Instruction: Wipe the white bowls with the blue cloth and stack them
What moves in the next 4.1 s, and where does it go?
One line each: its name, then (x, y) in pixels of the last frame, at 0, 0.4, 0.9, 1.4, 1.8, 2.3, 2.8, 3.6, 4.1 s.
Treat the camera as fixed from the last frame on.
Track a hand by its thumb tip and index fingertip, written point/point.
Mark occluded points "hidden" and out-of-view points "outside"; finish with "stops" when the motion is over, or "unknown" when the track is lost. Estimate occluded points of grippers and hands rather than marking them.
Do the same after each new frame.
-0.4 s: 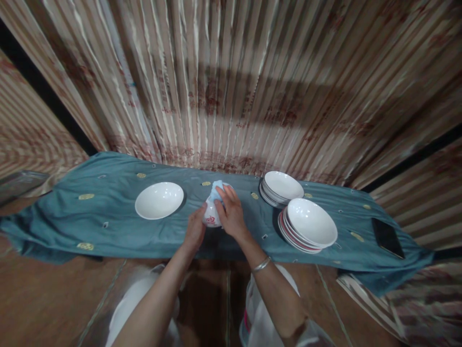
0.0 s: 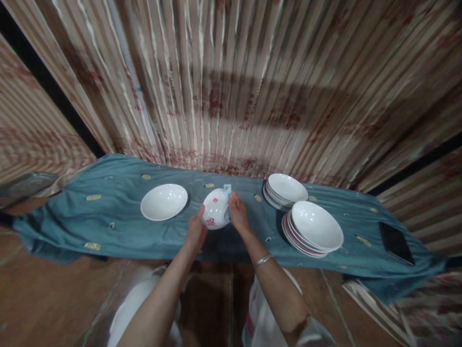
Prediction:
light blue cloth: (227, 200) (227, 205) (222, 217) (211, 226) (210, 222) (214, 208) (217, 197) (233, 202) hidden
left hand: (206, 203)/(211, 202) (198, 204)/(205, 199) stops
right hand: (231, 194)/(226, 189) (228, 204)/(228, 197) (215, 222)/(225, 212) (210, 245)/(217, 220) (210, 246)/(206, 224) (209, 229)/(203, 212) (219, 205)/(216, 192) (236, 193)/(227, 193) unknown

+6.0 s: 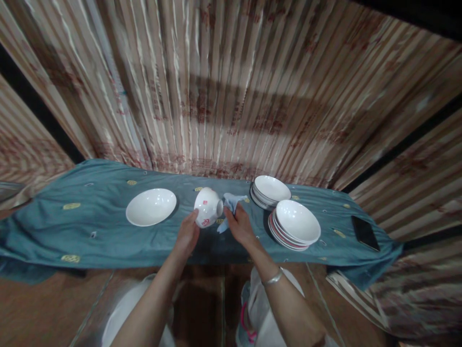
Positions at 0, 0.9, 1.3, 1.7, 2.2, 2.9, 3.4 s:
light blue cloth: (230, 207) (205, 212) (218, 214) (214, 227) (209, 231) (223, 219) (215, 219)
right hand: (227, 207)/(227, 206) (210, 228)/(206, 212) (217, 212)/(215, 213) (222, 220)/(220, 230) (211, 229)/(212, 234) (227, 211)/(226, 217) (217, 222)/(210, 219)

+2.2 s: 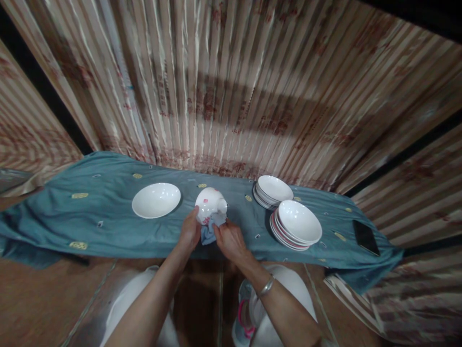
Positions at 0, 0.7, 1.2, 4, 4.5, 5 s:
light blue cloth: (212, 227) (225, 215) (217, 215) (218, 225) (226, 226) (233, 221)
left hand: (200, 204)/(205, 206) (199, 203)/(203, 202) (197, 205)/(202, 204) (211, 215)/(214, 213) (214, 223)/(217, 224) (217, 231)/(223, 231)
right hand: (214, 224)/(214, 230) (230, 207)/(229, 213) (219, 218)/(213, 214) (203, 216)/(200, 223) (219, 220)/(216, 224) (229, 214)/(232, 219)

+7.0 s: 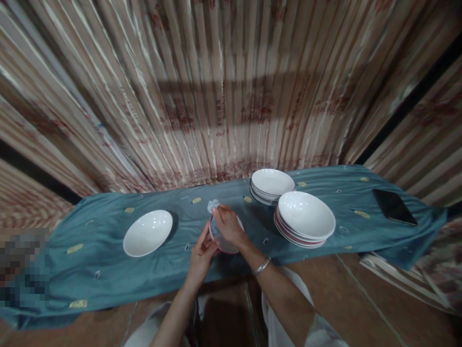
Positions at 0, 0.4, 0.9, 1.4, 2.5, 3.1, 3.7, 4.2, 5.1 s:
white bowl with red rim and flowers: (226, 232) (227, 227) (228, 226) (229, 226) (229, 227) (222, 225) (262, 209) (317, 199) (306, 208)
light blue cloth: (214, 216) (214, 227) (225, 240) (235, 218) (220, 236) (245, 234) (300, 241) (354, 236) (346, 240)
left hand: (220, 239)/(210, 221) (219, 236)/(209, 221) (220, 233)/(210, 219) (218, 232)/(211, 219) (218, 233)/(210, 220) (207, 229)/(203, 224) (241, 217)/(237, 204) (303, 212)/(295, 199) (292, 215)/(279, 201)
right hand: (214, 208)/(210, 215) (214, 226)/(211, 227) (230, 245)/(237, 252) (240, 218)/(235, 220) (219, 235)/(215, 241) (248, 236)/(245, 237) (291, 215)/(284, 198) (347, 207)/(337, 194) (335, 214)/(323, 203)

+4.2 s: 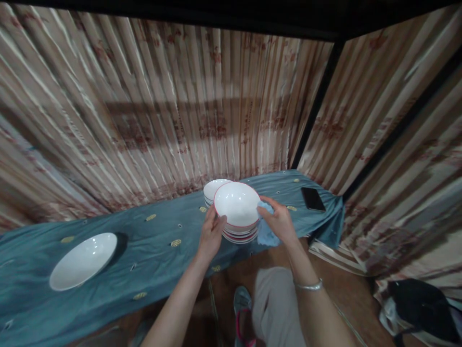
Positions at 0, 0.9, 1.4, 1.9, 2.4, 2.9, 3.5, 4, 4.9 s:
white bowl with red rim and flowers: (238, 204) (238, 213) (239, 215) stops
plain white bowl: (84, 261) (84, 261) (84, 261) (84, 261) (82, 266) (110, 252) (151, 249) (163, 246) (168, 242)
light blue cloth: (266, 229) (267, 234) (275, 231) (215, 277) (169, 280) (149, 247) (165, 235) (149, 249) (172, 234)
left hand: (226, 216)/(224, 206) (226, 220)/(220, 210) (227, 218)/(216, 208) (185, 234)/(181, 228) (94, 279)/(79, 284) (120, 267)/(109, 258) (148, 266)/(146, 253) (157, 263)/(153, 252) (167, 262)/(159, 247)
right hand: (260, 207)/(257, 198) (259, 214)/(253, 206) (266, 205)/(263, 203) (193, 253)/(187, 252) (139, 264)/(141, 267) (152, 224)/(147, 227) (168, 233)/(169, 220) (151, 247)/(147, 241) (179, 231)/(174, 227)

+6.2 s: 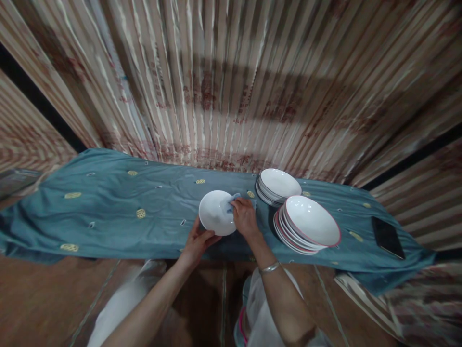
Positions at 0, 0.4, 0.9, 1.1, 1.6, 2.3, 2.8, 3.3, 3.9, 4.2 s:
light blue cloth: (231, 203) (220, 197) (206, 225) (215, 233) (227, 208) (206, 219) (229, 206) (223, 237) (208, 216) (215, 203)
right hand: (235, 207)/(227, 206) (222, 202)/(217, 194) (211, 231)/(201, 230) (216, 235)/(208, 235) (230, 214)/(224, 211) (208, 218)/(201, 209) (232, 212)/(226, 205) (220, 234)/(213, 235) (212, 216)/(204, 206) (217, 215)/(213, 197)

